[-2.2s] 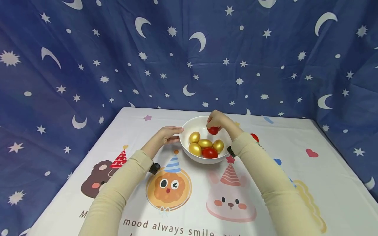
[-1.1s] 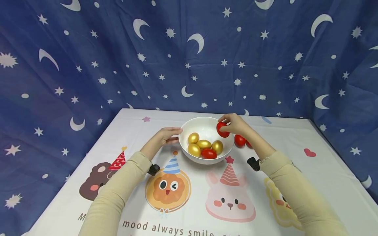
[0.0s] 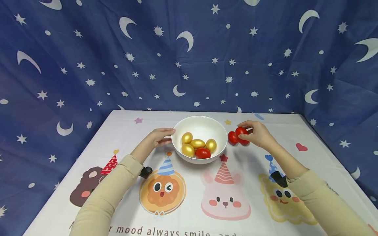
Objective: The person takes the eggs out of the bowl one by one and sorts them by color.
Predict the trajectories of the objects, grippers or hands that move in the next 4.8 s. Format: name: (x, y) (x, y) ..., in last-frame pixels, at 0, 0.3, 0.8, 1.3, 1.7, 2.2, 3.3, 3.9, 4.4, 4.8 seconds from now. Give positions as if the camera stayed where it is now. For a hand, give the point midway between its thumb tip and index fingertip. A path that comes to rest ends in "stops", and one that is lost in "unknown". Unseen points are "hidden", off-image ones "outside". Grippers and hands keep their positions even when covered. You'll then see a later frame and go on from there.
red egg: (241, 134) (250, 136) (259, 138) (259, 139) (257, 139) stops
right hand: (238, 132) (246, 133) (256, 133) (257, 134) (254, 134) (252, 134) (254, 130) (256, 129) (248, 127) (237, 131)

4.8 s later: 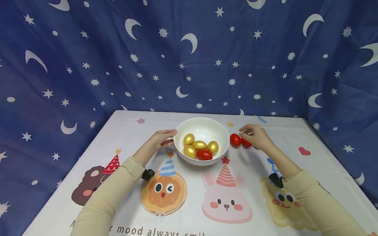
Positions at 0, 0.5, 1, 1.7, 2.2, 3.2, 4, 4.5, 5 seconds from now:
red egg: (204, 155) (204, 155) (204, 155) (204, 155) (204, 155) (202, 155) (204, 151) (205, 148) (209, 148)
right hand: (240, 133) (227, 136) (216, 140) (205, 147) (200, 152) (200, 157) (199, 151) (201, 147) (204, 145)

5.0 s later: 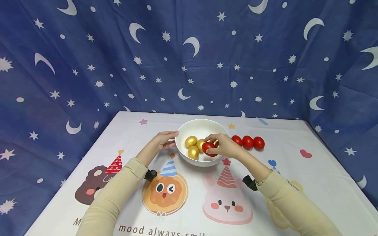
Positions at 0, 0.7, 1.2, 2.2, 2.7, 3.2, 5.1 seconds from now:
red egg: (210, 149) (218, 149) (228, 147) (258, 139) (267, 136) (273, 139) (270, 145)
right hand: (205, 146) (213, 146) (224, 143) (253, 135) (264, 131) (270, 135) (268, 139)

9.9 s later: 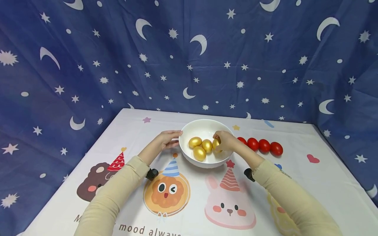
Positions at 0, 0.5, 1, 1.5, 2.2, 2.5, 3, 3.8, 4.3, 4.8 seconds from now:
golden egg: (217, 146) (220, 143) (222, 142) (225, 146) (233, 149) (241, 154) (245, 158) (243, 161) stops
right hand: (214, 144) (216, 143) (218, 142) (222, 145) (231, 149) (238, 154) (242, 157) (239, 160) stops

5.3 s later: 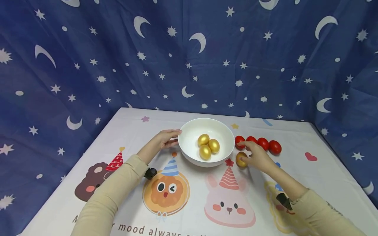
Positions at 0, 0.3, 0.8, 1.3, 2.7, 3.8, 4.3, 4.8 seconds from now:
right hand: (239, 151) (238, 149) (231, 146) (222, 145) (212, 145) (211, 147) (215, 146) (215, 144)

